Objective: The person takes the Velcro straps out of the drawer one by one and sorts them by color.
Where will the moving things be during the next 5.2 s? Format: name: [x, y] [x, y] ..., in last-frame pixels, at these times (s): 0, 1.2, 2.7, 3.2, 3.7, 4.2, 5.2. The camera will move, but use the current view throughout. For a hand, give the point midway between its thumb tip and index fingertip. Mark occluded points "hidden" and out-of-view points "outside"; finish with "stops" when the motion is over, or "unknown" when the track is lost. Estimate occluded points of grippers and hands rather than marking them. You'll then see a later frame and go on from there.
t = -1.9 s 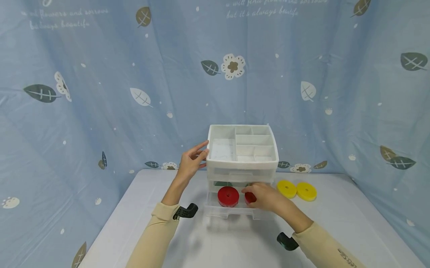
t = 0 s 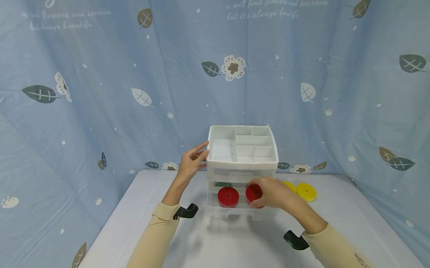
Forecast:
red Velcro roll: [255, 194] [294, 196] [290, 205] stops
right hand: [249, 199] [290, 198] [285, 207] [286, 205] [278, 194] [250, 195] [223, 201]

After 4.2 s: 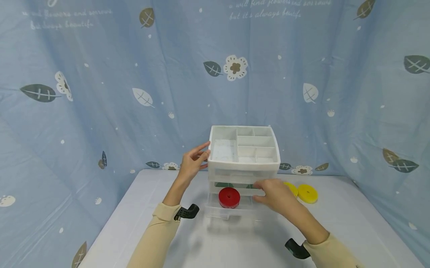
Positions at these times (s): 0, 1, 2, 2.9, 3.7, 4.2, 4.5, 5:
red Velcro roll: [229, 197] [228, 197] [226, 198] [229, 197] [268, 193] [294, 192] [305, 197] [312, 205]
right hand: [251, 196] [224, 202] [221, 201] [223, 200] [261, 196] [289, 195] [301, 198] [310, 206]

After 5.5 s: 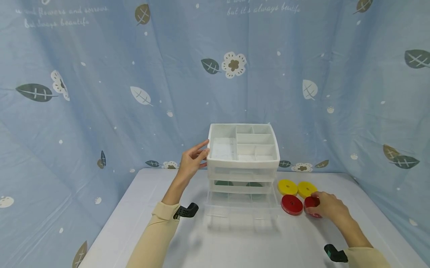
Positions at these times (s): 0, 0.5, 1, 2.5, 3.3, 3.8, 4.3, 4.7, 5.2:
clear plastic drawer: [242, 202] [242, 202] [242, 202] [242, 202] [242, 202] [242, 201] [242, 196] [242, 189] [241, 186]
right hand: [311, 207] [309, 209] [309, 210] [237, 228] [241, 212] [242, 211] [242, 204] [241, 195] [241, 186]

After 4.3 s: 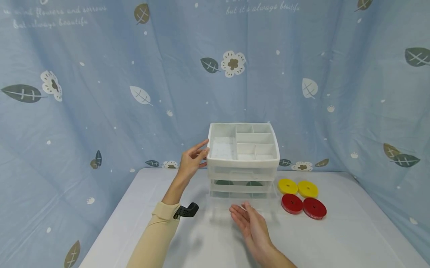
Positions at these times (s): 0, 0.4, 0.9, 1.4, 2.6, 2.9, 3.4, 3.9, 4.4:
clear plastic drawer: [242, 195] [242, 189] [241, 185] stops
clear plastic drawer: hidden hidden [240, 196] [240, 196] [240, 196] [240, 197] [240, 203] [241, 208] [241, 213]
right hand: [242, 203] [241, 194] [241, 185] [241, 185] [239, 197] [239, 199] [238, 209] [239, 220] [239, 227]

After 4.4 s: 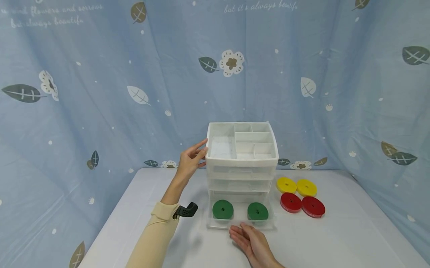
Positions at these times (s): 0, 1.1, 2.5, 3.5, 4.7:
green Velcro roll: [257, 212] [257, 212] [253, 211] [252, 210] [285, 201]
right hand: [238, 226] [226, 234] [248, 218] [245, 215] [278, 206]

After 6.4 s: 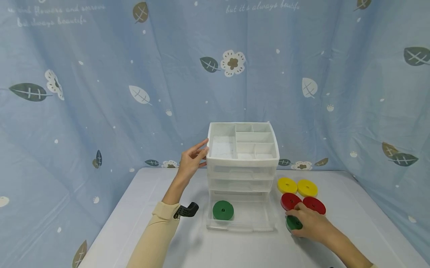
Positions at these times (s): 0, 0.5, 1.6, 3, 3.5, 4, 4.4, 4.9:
green Velcro roll: [223, 211] [223, 211] [223, 211] [220, 210] [221, 209] [226, 204] [248, 203] [293, 209]
right hand: [289, 229] [286, 219] [225, 210] [214, 214] [214, 213] [219, 208] [241, 206] [286, 212]

